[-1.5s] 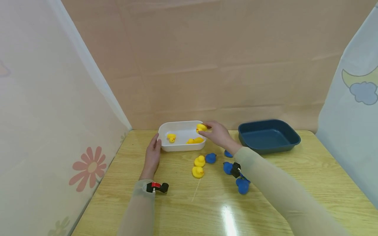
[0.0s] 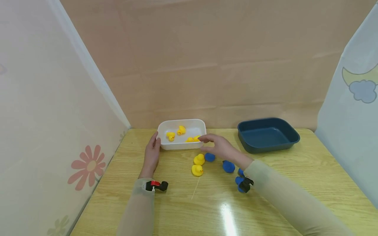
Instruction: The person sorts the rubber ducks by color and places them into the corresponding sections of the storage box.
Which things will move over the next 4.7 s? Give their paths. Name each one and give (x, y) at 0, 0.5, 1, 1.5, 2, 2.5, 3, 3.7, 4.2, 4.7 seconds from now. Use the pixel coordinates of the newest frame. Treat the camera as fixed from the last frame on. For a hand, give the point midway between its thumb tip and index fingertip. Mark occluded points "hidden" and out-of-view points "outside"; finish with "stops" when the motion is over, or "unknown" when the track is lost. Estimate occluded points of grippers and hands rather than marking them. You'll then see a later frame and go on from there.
yellow rubber duck: (199, 159) (199, 159) (199, 159) (199, 159) (199, 159) (199, 160) (199, 159) (199, 154) (200, 146) (200, 139)
right hand: (202, 145) (201, 153) (201, 156) (201, 159) (200, 160) (200, 161) (200, 161) (201, 155) (206, 147) (206, 142)

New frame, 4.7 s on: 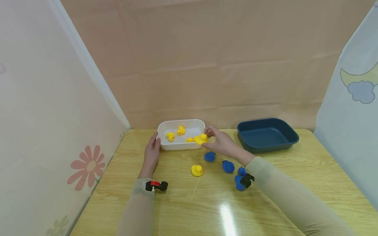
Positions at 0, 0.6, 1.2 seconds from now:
yellow rubber duck: (201, 139) (201, 133) (200, 128)
right hand: (207, 141) (205, 134) (204, 130)

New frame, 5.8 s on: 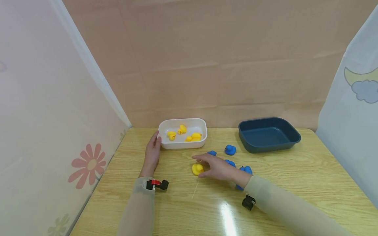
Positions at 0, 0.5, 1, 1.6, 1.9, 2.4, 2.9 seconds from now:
yellow rubber duck: (198, 169) (198, 169) (198, 170) (197, 163) (198, 155) (199, 142) (199, 135)
right hand: (198, 168) (198, 170) (198, 169) (200, 164) (203, 157) (204, 145) (204, 137)

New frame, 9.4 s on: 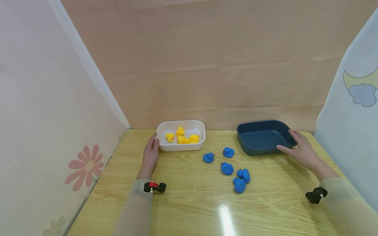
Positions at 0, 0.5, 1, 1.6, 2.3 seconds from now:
dark blue plastic bin: (267, 137) (267, 137) (265, 137) (262, 136) (256, 136)
right hand: (291, 139) (292, 139) (290, 139) (287, 139) (281, 139)

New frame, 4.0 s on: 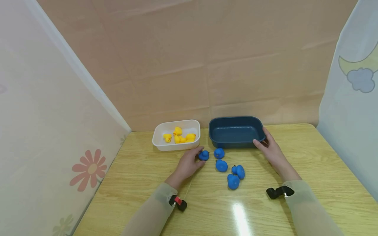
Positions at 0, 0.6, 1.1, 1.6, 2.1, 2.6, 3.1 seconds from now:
blue rubber duck: (204, 155) (204, 156) (204, 155) (204, 148) (208, 141) (213, 136) (218, 138)
left hand: (208, 156) (208, 156) (208, 155) (209, 148) (213, 141) (217, 135) (218, 134)

